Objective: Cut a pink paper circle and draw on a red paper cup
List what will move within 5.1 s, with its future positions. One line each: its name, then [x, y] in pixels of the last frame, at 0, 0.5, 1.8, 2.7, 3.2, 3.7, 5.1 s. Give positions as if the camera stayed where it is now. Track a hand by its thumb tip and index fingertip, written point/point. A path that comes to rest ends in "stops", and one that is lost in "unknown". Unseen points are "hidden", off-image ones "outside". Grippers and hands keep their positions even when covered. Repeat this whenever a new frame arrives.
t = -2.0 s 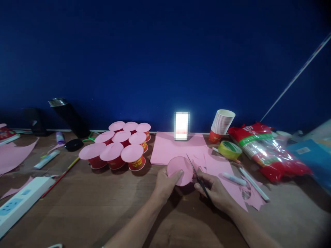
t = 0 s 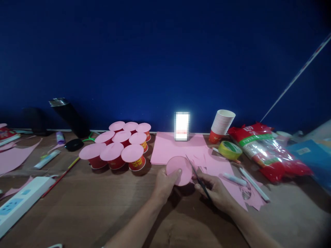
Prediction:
right hand: [194, 185]/[190, 180] [194, 185]/[191, 180] [195, 185]/[191, 181] [195, 184]/[196, 187] [195, 184]/[191, 181] stops

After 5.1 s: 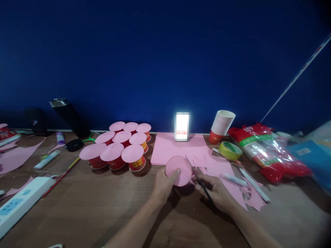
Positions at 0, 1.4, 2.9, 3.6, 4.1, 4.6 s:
pink paper circle: [179, 171] [173, 165] [161, 170] [162, 168] [160, 172] [163, 173]
black-handled scissors: [198, 178] [201, 174] [189, 177] [192, 176] [188, 180] [190, 181]
left hand: [180, 169]/[179, 171] [174, 163]/[173, 162] [162, 171]/[159, 168] [162, 168]/[160, 164] [160, 176]/[159, 169] [163, 175]/[161, 170]
right hand: [194, 186]/[190, 180] [195, 181]/[195, 172] [190, 187]/[188, 178] [191, 181]/[190, 174] [190, 192]/[187, 179] [190, 190]/[188, 178]

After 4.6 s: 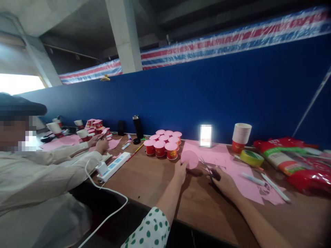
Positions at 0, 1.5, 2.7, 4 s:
black-handled scissors: [209, 169] [229, 166] [213, 168] [213, 166]
right hand: [209, 175]/[208, 169] [225, 166]/[230, 170] [214, 172]/[218, 175] [214, 172]/[215, 168]

